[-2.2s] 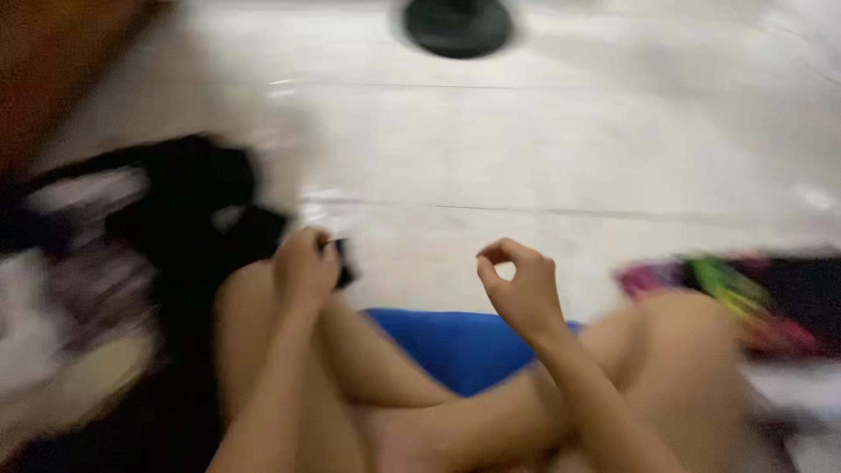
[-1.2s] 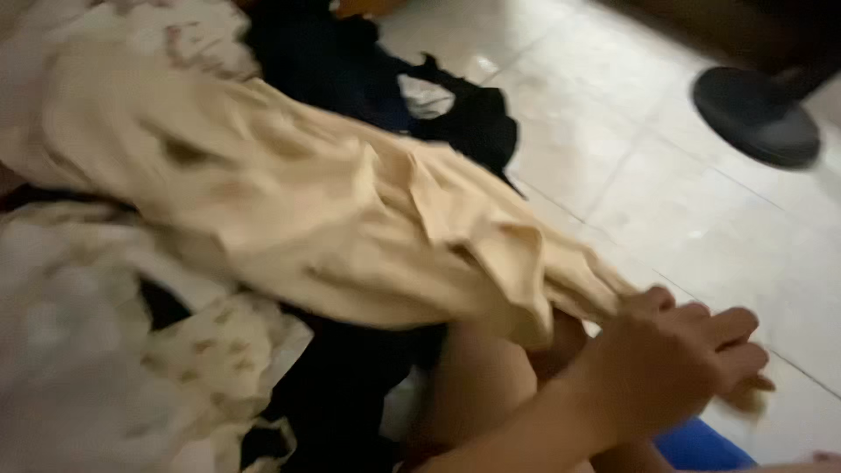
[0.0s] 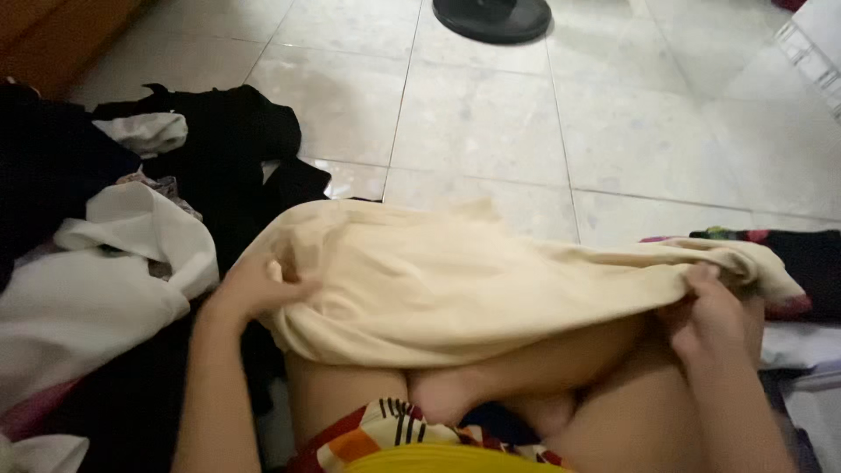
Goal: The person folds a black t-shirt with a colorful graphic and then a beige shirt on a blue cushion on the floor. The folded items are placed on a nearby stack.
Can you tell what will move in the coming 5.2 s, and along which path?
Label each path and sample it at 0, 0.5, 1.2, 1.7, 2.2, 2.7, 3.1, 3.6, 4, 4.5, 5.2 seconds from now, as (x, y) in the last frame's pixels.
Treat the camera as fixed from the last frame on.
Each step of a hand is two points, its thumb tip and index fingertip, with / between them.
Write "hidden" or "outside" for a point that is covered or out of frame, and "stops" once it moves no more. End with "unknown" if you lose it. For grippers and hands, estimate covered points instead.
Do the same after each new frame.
beige t-shirt: (467, 286) (463, 295) (421, 286) (410, 279) (478, 211) (426, 292) (415, 276) (414, 276) (433, 273) (484, 247) (470, 255)
left hand: (312, 261)/(295, 272) (341, 220)/(329, 218) (559, 334)/(594, 282) (501, 326)/(483, 292) (472, 230)/(456, 183) (438, 255)/(394, 230) (412, 257)/(400, 246) (418, 257)/(413, 248) (414, 259)/(415, 249) (458, 211)/(457, 221) (463, 245)/(408, 245)
right hand: (684, 267)/(701, 260) (598, 291)/(613, 295) (579, 306)/(582, 307) (658, 223)/(645, 214) (660, 211)/(644, 200) (464, 276)/(471, 284) (439, 275)/(467, 273) (438, 253)/(466, 247) (520, 234)/(532, 244) (670, 238)/(676, 242) (586, 301)/(594, 313)

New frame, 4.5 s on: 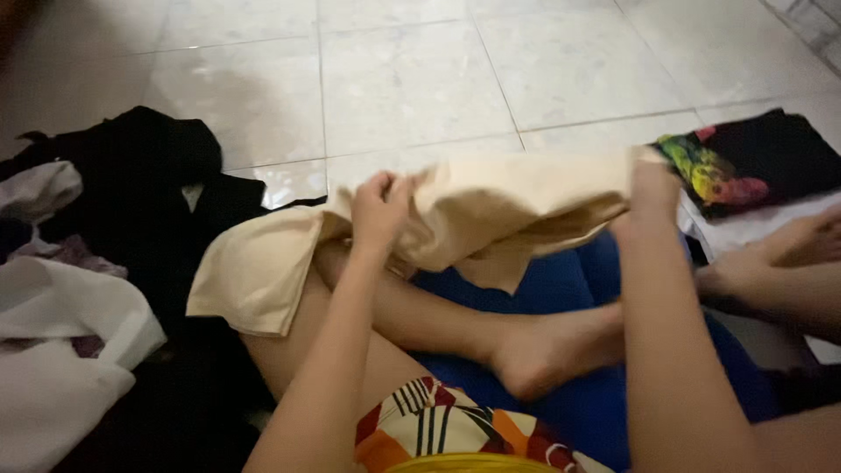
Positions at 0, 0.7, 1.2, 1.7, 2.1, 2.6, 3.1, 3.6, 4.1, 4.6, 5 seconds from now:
beige t-shirt: (440, 221) (434, 231) (436, 236) (454, 231) (462, 249) (514, 103) (481, 236) (453, 105) (424, 206) (430, 214) (433, 205)
left hand: (405, 188)/(408, 199) (424, 220)/(367, 235) (419, 212)/(403, 226) (438, 202)/(426, 209) (420, 211)/(429, 222) (285, 47)/(267, 41) (288, 190)/(315, 193) outside (228, 211)/(222, 227) (241, 236)/(233, 249) (220, 216)/(203, 232)
right hand: (630, 158)/(637, 162) (562, 243)/(573, 252) (567, 241)/(570, 251) (563, 220)/(591, 227) (579, 224)/(598, 234) (763, 33)/(719, 15) (685, 205)/(667, 204) outside (625, 276)/(631, 280) (607, 278)/(609, 296) (633, 264)/(628, 277)

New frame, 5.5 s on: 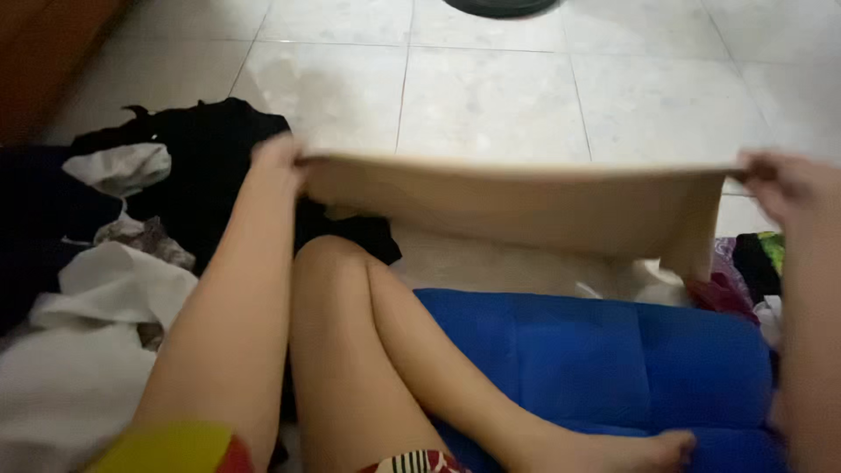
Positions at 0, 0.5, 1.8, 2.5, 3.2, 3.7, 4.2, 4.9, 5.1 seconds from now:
beige t-shirt: (519, 210) (570, 66) (506, 191) (491, 189) (501, 182) (512, 185) (512, 183) (503, 196) (494, 197)
left hand: (312, 136)/(309, 126) (323, 57)/(290, 36) (347, 217)/(335, 215) (361, 211)/(340, 208) (370, 185)/(344, 184) (397, 204)/(406, 189) (394, 199)/(390, 198) (404, 182)/(390, 182) (348, 161)/(343, 156)
right hand: (749, 136)/(740, 139) (789, 122)/(766, 112) (690, 252)/(694, 219) (614, 234)/(639, 249) (638, 232)/(669, 221) (589, 261)/(600, 253) (477, 222)/(473, 194) (386, 231)/(368, 215) (394, 212)/(388, 197)

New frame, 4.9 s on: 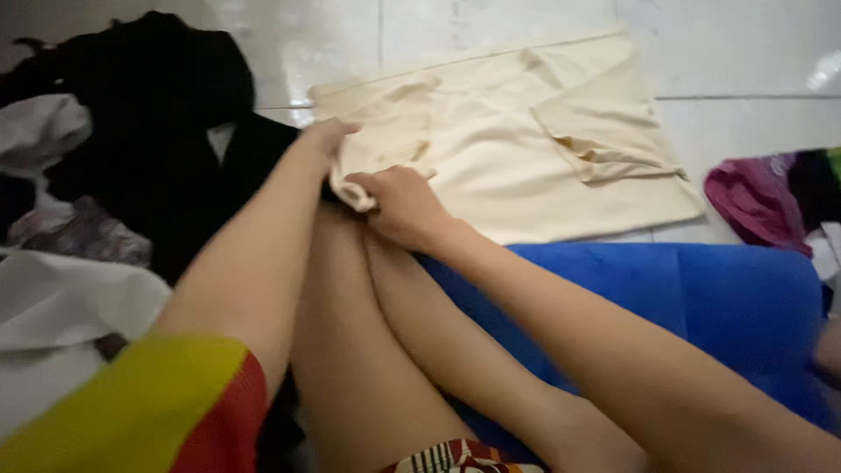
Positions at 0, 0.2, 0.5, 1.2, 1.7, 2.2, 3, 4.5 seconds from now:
beige t-shirt: (513, 145) (502, 145) (556, 142) (593, 141) (578, 148) (568, 156) (559, 151) (531, 184)
left hand: (387, 134)/(368, 132) (311, 110)/(305, 103) (455, 38)/(435, 29) (528, 157)/(486, 140) (506, 195)/(483, 189) (478, 146)/(476, 136) (476, 138)/(453, 142) (358, 124)/(348, 111)
right hand: (370, 207)/(345, 187) (377, 185)/(367, 165) (515, 155)/(514, 145) (699, 207)/(718, 209) (654, 220)/(663, 218) (664, 137)/(674, 136) (636, 144)/(679, 162) (688, 223)/(681, 188)

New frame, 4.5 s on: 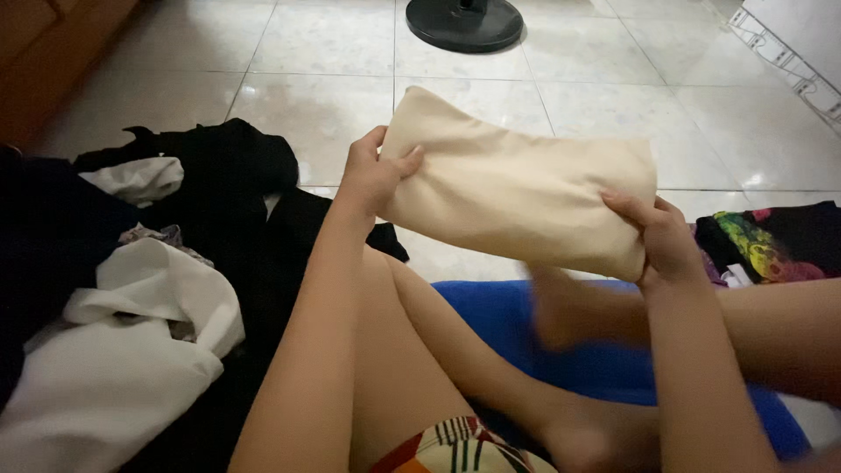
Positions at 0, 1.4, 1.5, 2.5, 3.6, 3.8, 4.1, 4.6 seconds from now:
beige t-shirt: (519, 188) (707, 268) (712, 259) (641, 263) (638, 302) (646, 309) (677, 308) (692, 300)
left hand: (421, 153)/(412, 149) (597, 213)/(579, 209) (601, 206)/(583, 202) (564, 230)/(550, 228) (526, 264)/(523, 270) (535, 258)/(526, 269) (563, 260)/(542, 262) (589, 264)/(575, 237)
right hand: (607, 202)/(603, 194) (792, 290)/(786, 275) (788, 282)/(785, 271) (734, 258)/(731, 269) (700, 251)/(709, 251) (720, 251)/(733, 253) (651, 308)/(674, 274) (622, 332)/(619, 277)

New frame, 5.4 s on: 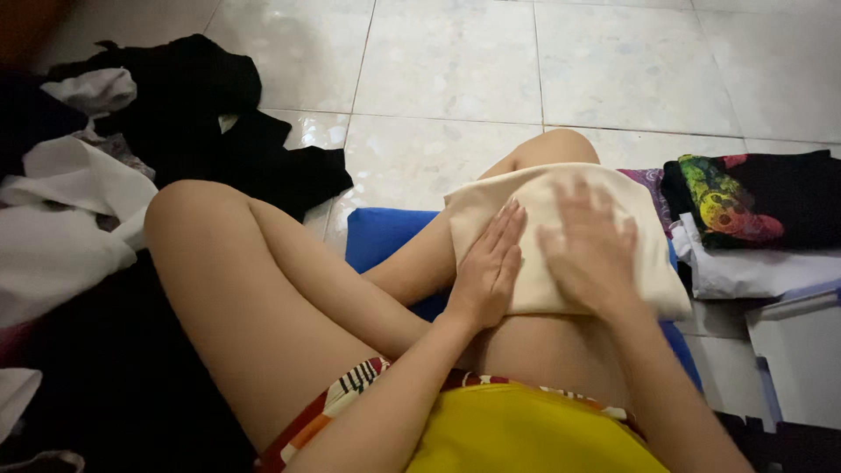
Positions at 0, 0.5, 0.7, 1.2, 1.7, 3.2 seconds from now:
beige t-shirt: (559, 239) (549, 238) (549, 237) (542, 235) (547, 248) (799, 184)
left hand: (514, 254)/(524, 215) (518, 254)/(528, 216) (518, 253)/(528, 216) (515, 253)/(528, 215) (565, 255)/(537, 209) (725, 157)/(708, 160)
right hand: (546, 241)/(558, 192) (562, 203)/(600, 167) (566, 197)/(607, 167) (566, 196)/(602, 169) (612, 225)/(627, 206) outside

